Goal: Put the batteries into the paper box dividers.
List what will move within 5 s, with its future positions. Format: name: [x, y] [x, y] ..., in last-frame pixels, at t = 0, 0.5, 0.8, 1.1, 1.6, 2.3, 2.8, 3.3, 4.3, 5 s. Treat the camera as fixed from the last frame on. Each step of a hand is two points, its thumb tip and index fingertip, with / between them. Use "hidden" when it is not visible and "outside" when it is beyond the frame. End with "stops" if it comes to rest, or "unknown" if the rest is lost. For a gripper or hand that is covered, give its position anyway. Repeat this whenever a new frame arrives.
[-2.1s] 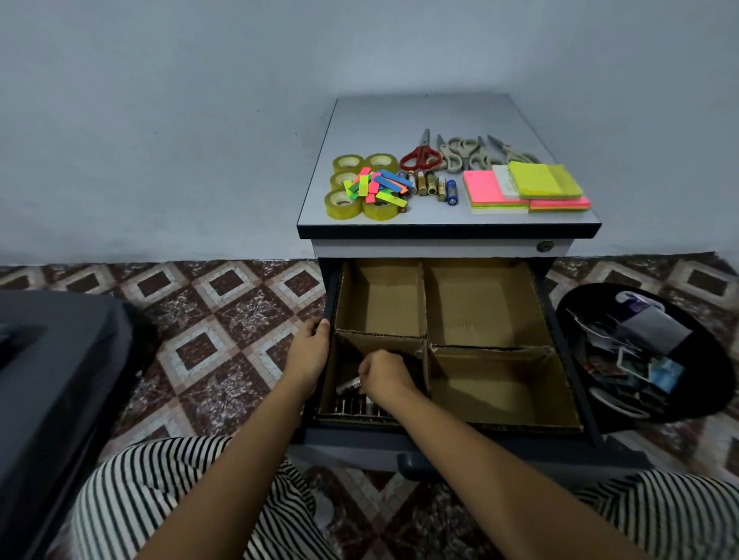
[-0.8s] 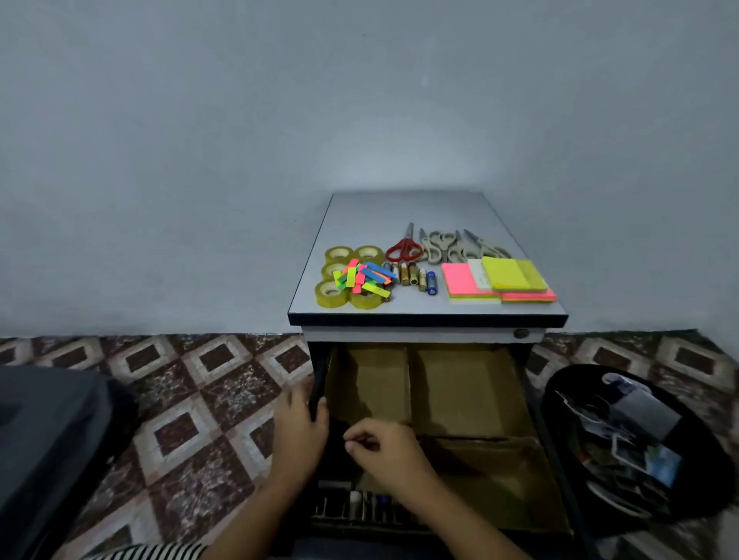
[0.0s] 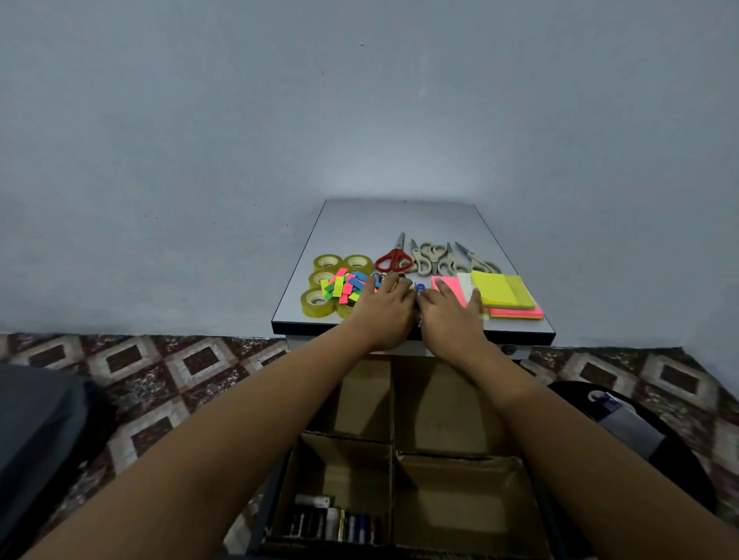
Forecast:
slim gold battery: hidden hidden hidden [363, 406] hidden hidden [316, 490] stops
blue battery: [420, 290] [420, 309] [425, 326] [404, 400] [361, 470] [362, 472] [348, 470] [326, 472] [323, 480] [322, 480]
left hand: [412, 312]/[414, 281] [395, 347]/[405, 319] [396, 341]/[406, 321] [357, 386]/[363, 376] [336, 468]/[336, 468] [328, 482]/[325, 477] [312, 416]/[327, 413] [302, 419]/[303, 421] [302, 421]/[300, 419] [346, 334]/[355, 318]
right hand: [423, 313]/[416, 287] [431, 336]/[425, 316] [431, 336]/[428, 323] [413, 400]/[408, 380] [368, 461]/[364, 443] [367, 462]/[364, 441] [352, 459]/[349, 441] [336, 454]/[337, 454] [337, 472]/[334, 476] [391, 336]/[385, 326]

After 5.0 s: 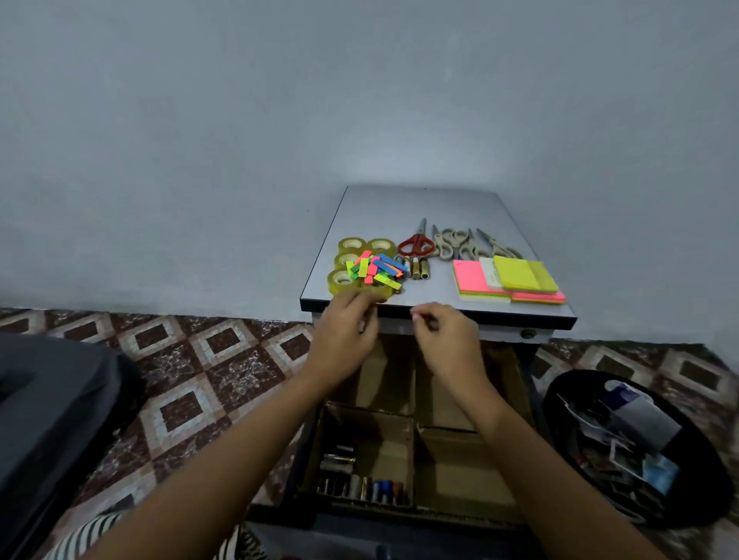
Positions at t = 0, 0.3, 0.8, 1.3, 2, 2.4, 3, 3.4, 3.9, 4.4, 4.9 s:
gold and black battery: [416, 268] [416, 268] hidden hidden [411, 330] [375, 431] [378, 458] [375, 472] stops
thick gold battery: [425, 268] [425, 268] [428, 262] [433, 284] [437, 323] [401, 426] [404, 436] [403, 437] [403, 434] [374, 448] [364, 450]
left hand: [372, 310]/[381, 295] [404, 271]/[413, 256] [423, 281]/[420, 261] [416, 315]/[412, 302] [405, 315]/[406, 303] [373, 422]/[374, 413] [376, 452]/[381, 444] [361, 458]/[361, 455] [365, 453]/[369, 449] [322, 399]/[313, 377] [320, 401]/[314, 386]
right hand: [416, 313]/[410, 303] [440, 275]/[434, 269] [436, 284]/[426, 266] [437, 303]/[437, 284] [444, 325]/[444, 307] [406, 422]/[403, 407] [406, 424]/[405, 408] [406, 422]/[404, 408] [407, 422]/[405, 406] [371, 435]/[364, 420] [379, 445]/[370, 448]

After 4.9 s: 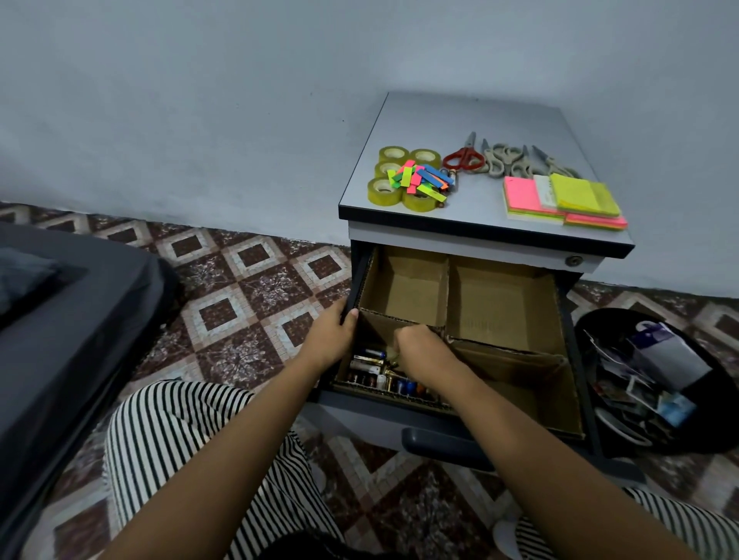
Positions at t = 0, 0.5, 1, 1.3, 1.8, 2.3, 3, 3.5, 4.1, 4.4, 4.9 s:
thick gold battery: [393, 356] [393, 365] [400, 368] stops
blue and silver battery: [447, 169] [447, 169] [447, 169] [447, 169] [447, 169] hidden hidden hidden [482, 170] [504, 123] [410, 330]
black and gold battery: [453, 179] [453, 179] [453, 179] [453, 179] [453, 179] [455, 177] [465, 184] [474, 191] [483, 192] [492, 187] [441, 338]
left hand: [354, 308]/[347, 296] [355, 307]/[348, 291] [355, 309]/[348, 293] [354, 310]/[347, 298] [438, 208]/[435, 204] [425, 171]/[447, 155] [435, 169]/[454, 173] [463, 178]/[463, 180] [478, 170]/[466, 176] [502, 131]/[501, 133] [409, 332]/[410, 330]
right hand: [409, 353]/[399, 355] [409, 360]/[400, 361] [410, 363]/[400, 364] [396, 329]/[396, 336] [476, 181]/[469, 172] [474, 194]/[454, 171] [473, 188]/[464, 184] [483, 186]/[475, 185] [494, 189]/[487, 178] [502, 185]/[504, 177] [438, 338]/[436, 329]

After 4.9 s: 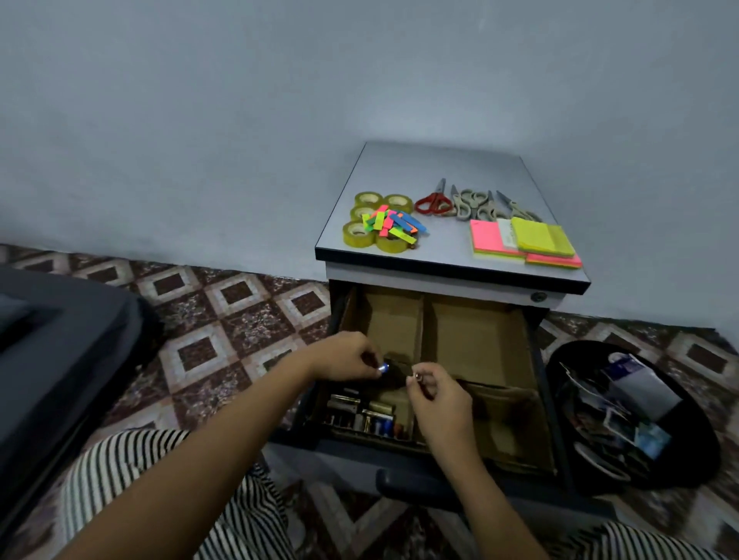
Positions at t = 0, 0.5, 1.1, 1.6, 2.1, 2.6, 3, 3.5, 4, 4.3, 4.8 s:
blue and silver battery: [383, 368] hidden hidden hidden [378, 399] stops
black and gold battery: [413, 376] [415, 384] [416, 384] [417, 384] [419, 383] [403, 382] [355, 394] hidden hidden hidden [382, 391]
left hand: [382, 371]/[384, 369] [381, 395]/[375, 395] [372, 396]/[378, 392] [371, 396]/[377, 394] [373, 368]/[381, 361] [327, 341]/[324, 334] [325, 340]/[330, 345] [325, 339]/[328, 340] [323, 339]/[327, 338] [323, 340]/[327, 339] [354, 321]/[356, 305]
right hand: [410, 377]/[408, 367] [412, 384]/[412, 368] [415, 384]/[415, 368] [414, 384]/[415, 368] [414, 384]/[417, 367] [404, 384]/[405, 365] [362, 382]/[360, 382] [370, 387]/[366, 389] [369, 387]/[370, 390] [374, 385]/[367, 393] [387, 314]/[382, 309]

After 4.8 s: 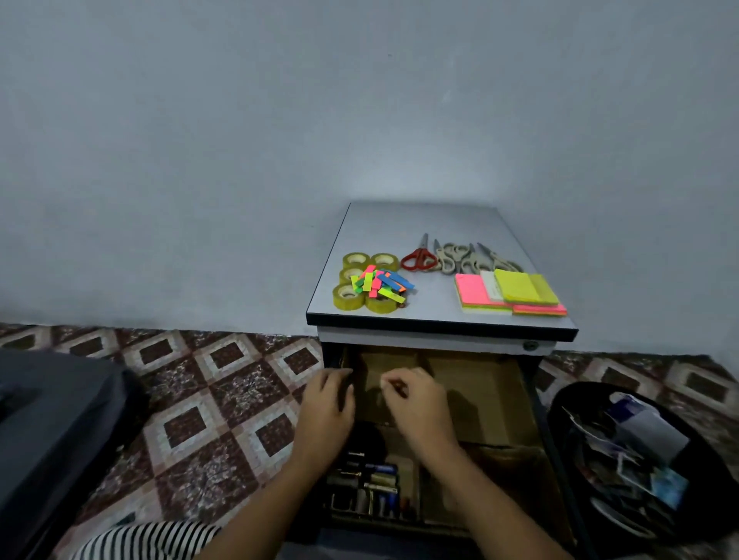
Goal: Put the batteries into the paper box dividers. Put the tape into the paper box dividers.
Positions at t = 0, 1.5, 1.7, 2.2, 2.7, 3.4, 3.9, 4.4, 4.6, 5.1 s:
slim black copper-tipped battery: [403, 304] [421, 309] [415, 327] [396, 436] [390, 452] hidden hidden hidden [351, 451] [351, 451]
left hand: [351, 384]/[351, 367] [396, 319]/[398, 303] [405, 329]/[403, 314] [389, 429]/[392, 433] [389, 451]/[392, 445] [372, 444]/[370, 449] [368, 449]/[369, 452] [397, 418]/[392, 422] [381, 346]/[382, 339] [356, 304]/[344, 296]
right hand: [384, 376]/[379, 371] [422, 307]/[421, 299] [425, 327]/[421, 317] [414, 429]/[408, 416] [419, 436]/[411, 428] [418, 437]/[412, 428] [419, 438]/[411, 431] [414, 423]/[406, 414] [407, 357]/[405, 350] [379, 304]/[405, 306]

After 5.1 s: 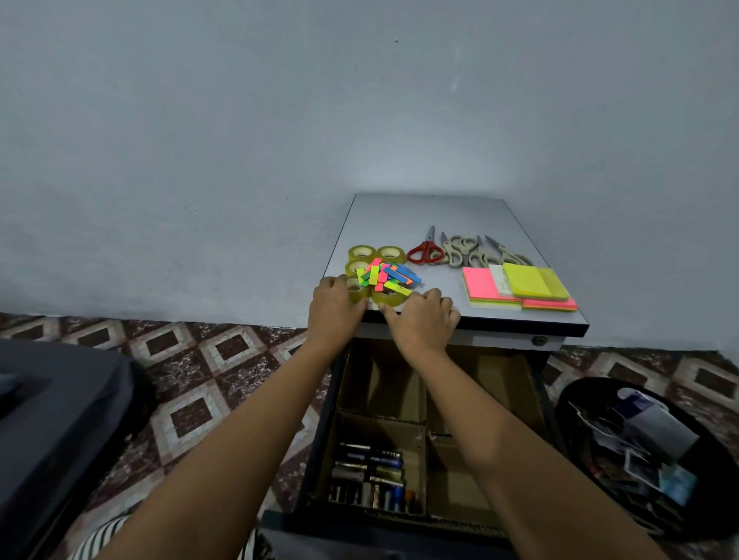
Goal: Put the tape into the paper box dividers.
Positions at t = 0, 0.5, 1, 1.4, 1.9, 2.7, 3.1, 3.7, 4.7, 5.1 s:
yellowish tape roll: [353, 290] [354, 290] [347, 287] [350, 287] [346, 285] [340, 283] [340, 283] [343, 279] [378, 364] [383, 395]
yellowish tape roll: [389, 296] [397, 292] [433, 286] [434, 288] [436, 290] [438, 292] [438, 292] hidden [416, 349] [412, 392]
left hand: [361, 298]/[349, 290] [367, 294]/[345, 278] [358, 298]/[343, 268] [358, 298]/[355, 277] [357, 293]/[344, 271] [346, 292]/[338, 269] [350, 289]/[337, 269] [355, 284]/[338, 260] [388, 377]/[372, 329] [399, 411]/[382, 369]
right hand: [384, 298]/[411, 301] [386, 290]/[418, 281] [422, 293]/[442, 277] [425, 293]/[447, 276] [432, 293]/[452, 292] [375, 303]/[368, 296] [371, 301]/[370, 289] [402, 289]/[406, 275] [409, 356]/[415, 343] [399, 406]/[407, 385]

